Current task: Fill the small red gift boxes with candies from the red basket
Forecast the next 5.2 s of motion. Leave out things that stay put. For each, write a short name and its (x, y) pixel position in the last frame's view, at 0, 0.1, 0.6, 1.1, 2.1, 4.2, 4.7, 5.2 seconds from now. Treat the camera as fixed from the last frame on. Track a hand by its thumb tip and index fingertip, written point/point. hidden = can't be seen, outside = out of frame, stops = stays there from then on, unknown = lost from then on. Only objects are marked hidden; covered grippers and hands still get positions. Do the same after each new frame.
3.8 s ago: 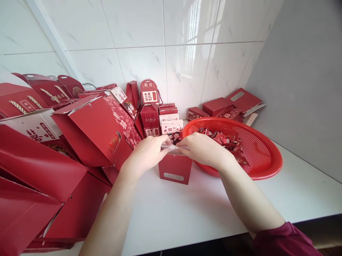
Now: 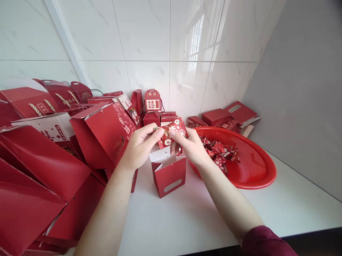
red floral snack packet: (172, 132) (172, 133) (172, 134) (175, 148) (167, 152) hidden hidden hidden
left hand: (164, 129)/(154, 142) (163, 129)/(154, 142) (162, 129)/(152, 142) (170, 145)/(168, 145) (163, 166)/(169, 156) (163, 162)/(170, 163) stops
right hand: (170, 130)/(171, 142) (170, 131)/(170, 141) (169, 134)/(166, 137) (174, 154)/(172, 149) (178, 153)/(167, 150) (212, 154)/(203, 153) (205, 147)/(207, 151) (202, 156)/(194, 146)

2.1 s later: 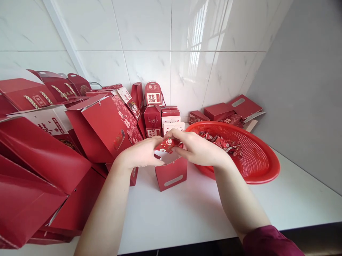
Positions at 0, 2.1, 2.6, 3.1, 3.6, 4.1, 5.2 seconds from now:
small red gift box with oval window: (171, 171) (169, 170) (170, 170) (171, 169) (170, 169) (170, 169) (170, 157)
left hand: (164, 160)/(169, 151) (163, 156)/(171, 157) (163, 156)/(169, 156) (164, 156)/(171, 157) (163, 157)/(170, 158) (163, 157)/(171, 158) (160, 154)/(174, 145)
right hand: (179, 148)/(167, 144) (213, 149)/(204, 148) (206, 142)/(208, 146) (203, 150)/(195, 141) (208, 155)/(203, 143) (212, 143)/(208, 144) (203, 134)/(198, 132)

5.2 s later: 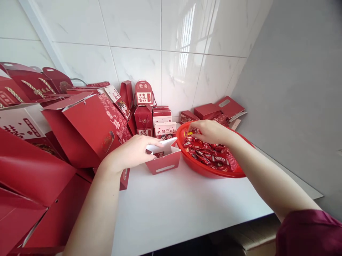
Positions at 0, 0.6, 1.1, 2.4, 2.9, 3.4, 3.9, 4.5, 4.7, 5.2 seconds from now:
small red gift box with oval window: (163, 158) (165, 167) (165, 162) (165, 160) (164, 160) (165, 161) (165, 164) (166, 162) stops
red and gold wrapped candy: (191, 132) (168, 156) hidden hidden hidden hidden hidden hidden hidden hidden
small red wrapped candy: hidden hidden hidden hidden hidden (191, 139) (163, 147) hidden hidden hidden
left hand: (153, 155)/(166, 145) (161, 162)/(171, 153) (163, 148)/(167, 149) (162, 147)/(168, 149) (161, 147)/(167, 150) (163, 149)/(166, 151) (161, 150)/(162, 154) (163, 149)/(164, 154) stops
right hand: (194, 134)/(189, 132) (176, 154)/(168, 156) (205, 131)/(203, 133) (195, 155)/(191, 145) (209, 158)/(202, 149) (196, 141)/(190, 138) (166, 147)/(164, 150) (192, 131)/(190, 135) (198, 127)/(198, 130) (191, 155)/(184, 147)

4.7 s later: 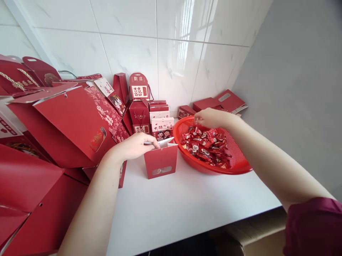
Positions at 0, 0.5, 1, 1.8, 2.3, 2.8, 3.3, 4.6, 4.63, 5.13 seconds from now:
long red wrapped candy: hidden hidden (193, 135) (177, 127) (161, 147) hidden hidden hidden hidden hidden
left hand: (158, 146)/(160, 151) (158, 146)/(160, 150) (157, 146)/(160, 151) (157, 148)/(161, 152) (158, 151)/(162, 153) (158, 151)/(164, 152) (158, 150)/(163, 152) (151, 152)/(155, 152) (151, 153)/(154, 153) (161, 155)/(157, 156)
right hand: (197, 123)/(197, 126) (189, 153)/(182, 144) (197, 140)/(190, 136) (180, 130)/(172, 130) (166, 150)/(159, 150) (164, 151)/(162, 158) (160, 151)/(169, 158) (167, 145)/(162, 151) (167, 146)/(161, 151) (170, 146)/(169, 148)

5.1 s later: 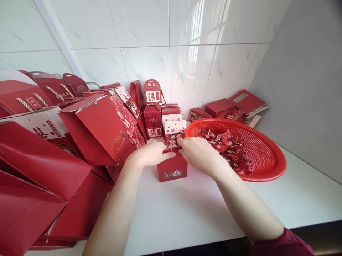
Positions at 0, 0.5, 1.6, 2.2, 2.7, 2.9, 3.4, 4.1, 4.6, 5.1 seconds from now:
small red gift box with oval window: (172, 165) (171, 153) (174, 143) (176, 142) (173, 142) (173, 140) (179, 145) (199, 100) (190, 106) (186, 112)
red plastic basket of candies: (236, 149) (236, 149) (251, 152) (242, 153) stops
left hand: (175, 156)/(170, 157) (175, 139)/(174, 139) (170, 139)/(162, 132) (180, 147)/(171, 133) (181, 149)/(171, 132) (181, 149)/(171, 133) (162, 140)/(168, 135) (162, 140)/(164, 137) stops
right hand: (183, 148)/(183, 149) (182, 139)/(180, 137) (208, 149)/(208, 147) (181, 139)/(183, 124) (183, 140)/(180, 127) (181, 139)/(180, 127) (181, 135)/(176, 134) (204, 87)/(202, 85) (191, 94)/(188, 93) (187, 101)/(184, 101)

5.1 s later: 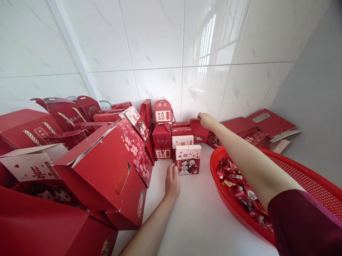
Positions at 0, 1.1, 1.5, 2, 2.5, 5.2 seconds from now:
small red gift box with oval window: (199, 131) (202, 141) (201, 143) (205, 138) (198, 179) (114, 90)
right hand: (201, 120)/(198, 119) (202, 130)/(202, 130) (199, 134)/(200, 133) (204, 130)/(203, 131) (199, 153)/(198, 156) (191, 231)/(180, 219)

